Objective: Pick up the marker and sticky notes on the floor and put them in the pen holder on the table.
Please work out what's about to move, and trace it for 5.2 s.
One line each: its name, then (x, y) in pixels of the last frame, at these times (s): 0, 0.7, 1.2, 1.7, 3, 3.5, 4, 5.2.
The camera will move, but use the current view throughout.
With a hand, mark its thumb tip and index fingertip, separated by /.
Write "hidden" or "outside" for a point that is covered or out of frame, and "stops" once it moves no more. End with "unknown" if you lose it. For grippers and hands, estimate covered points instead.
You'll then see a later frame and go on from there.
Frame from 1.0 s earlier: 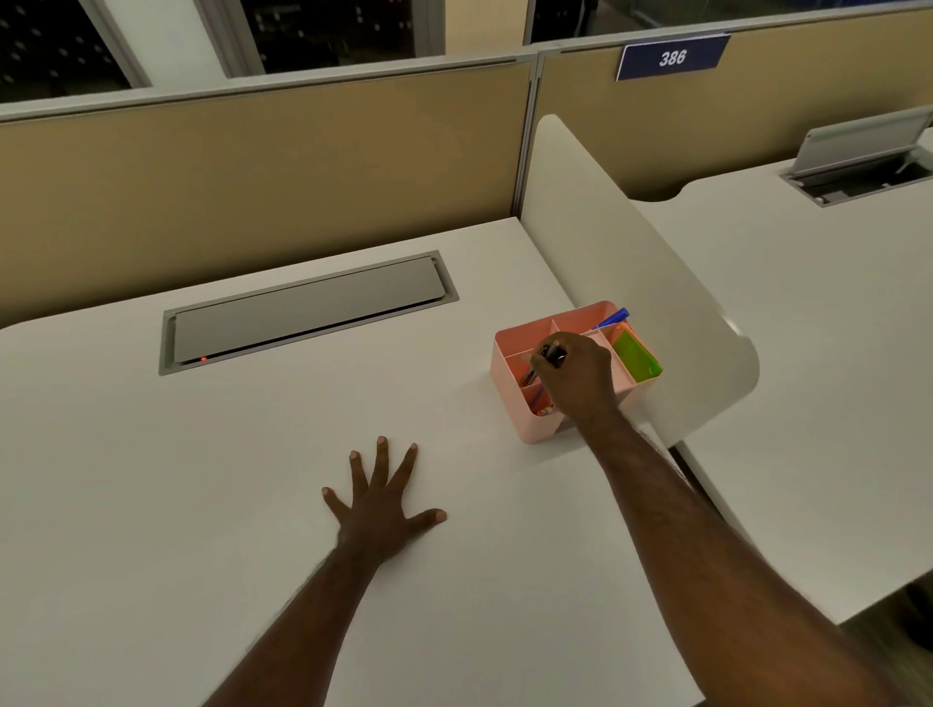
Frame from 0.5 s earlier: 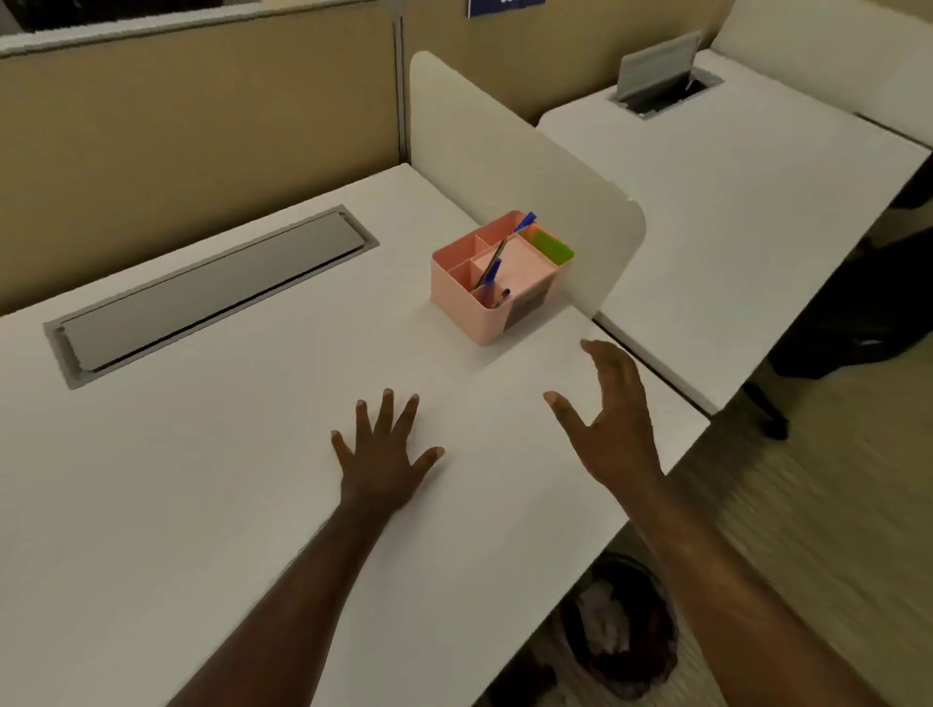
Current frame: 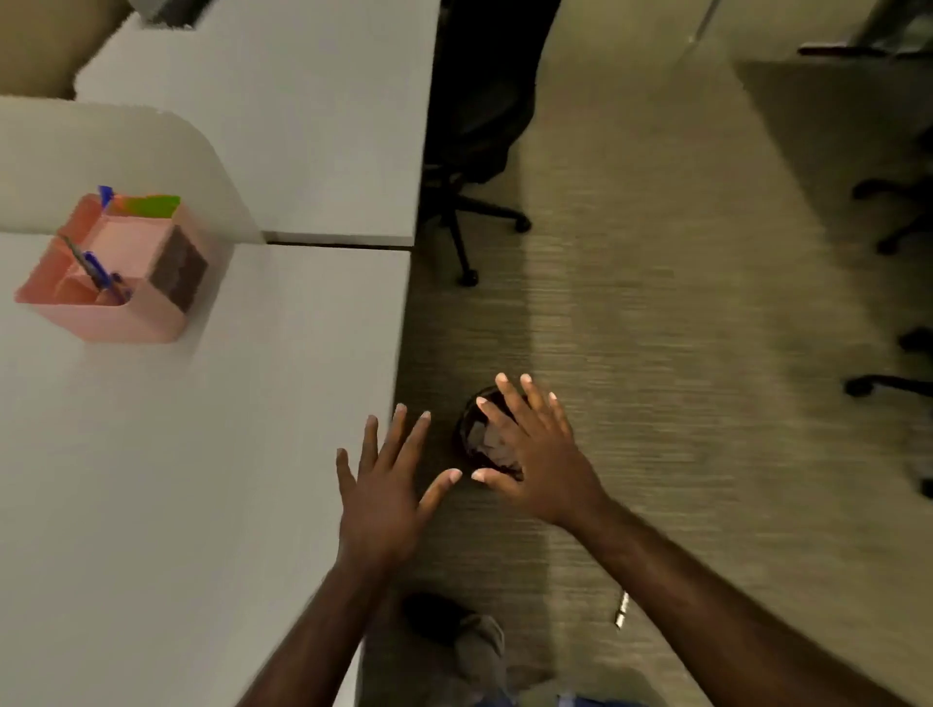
white marker with blue band: (622, 608) (622, 608) (622, 608) (622, 608) (707, 651) (792, 578) (691, 460) (61, 402)
yellow sticky notes: hidden outside outside outside outside (831, 615) (783, 465) (149, 188)
left hand: (453, 469)/(424, 412) (735, 681)/(725, 621) (699, 675)/(702, 644) (632, 639)/(640, 619) (692, 652)/(707, 662) (764, 580)/(791, 594) (690, 490)/(700, 489) (82, 436)/(78, 416)
right hand: (475, 471)/(484, 397) outside/(828, 697) outside outside outside (891, 643)/(891, 632) (859, 476)/(877, 466) (195, 185)/(191, 178)

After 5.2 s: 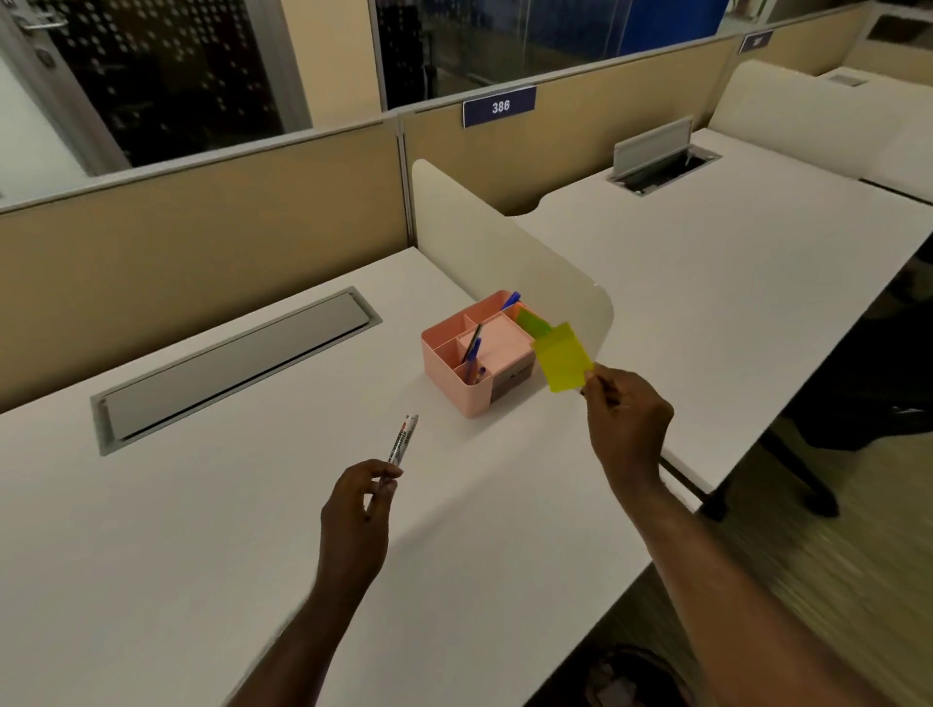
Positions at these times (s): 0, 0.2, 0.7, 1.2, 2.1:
white marker with blue band: (398, 449) (401, 429) (427, 414) (440, 390) (509, 268)
yellow sticky notes: (563, 357) (548, 307) (534, 312) (539, 307) hidden
left hand: (389, 483)/(400, 476) (391, 464)/(404, 455) (418, 445)/(432, 435) (432, 420)/(446, 409) (404, 475)/(350, 446)
right hand: (595, 377)/(595, 368) (576, 317)/(577, 314) (547, 311)/(550, 319) (472, 340)/(471, 335) (497, 279)/(500, 270)

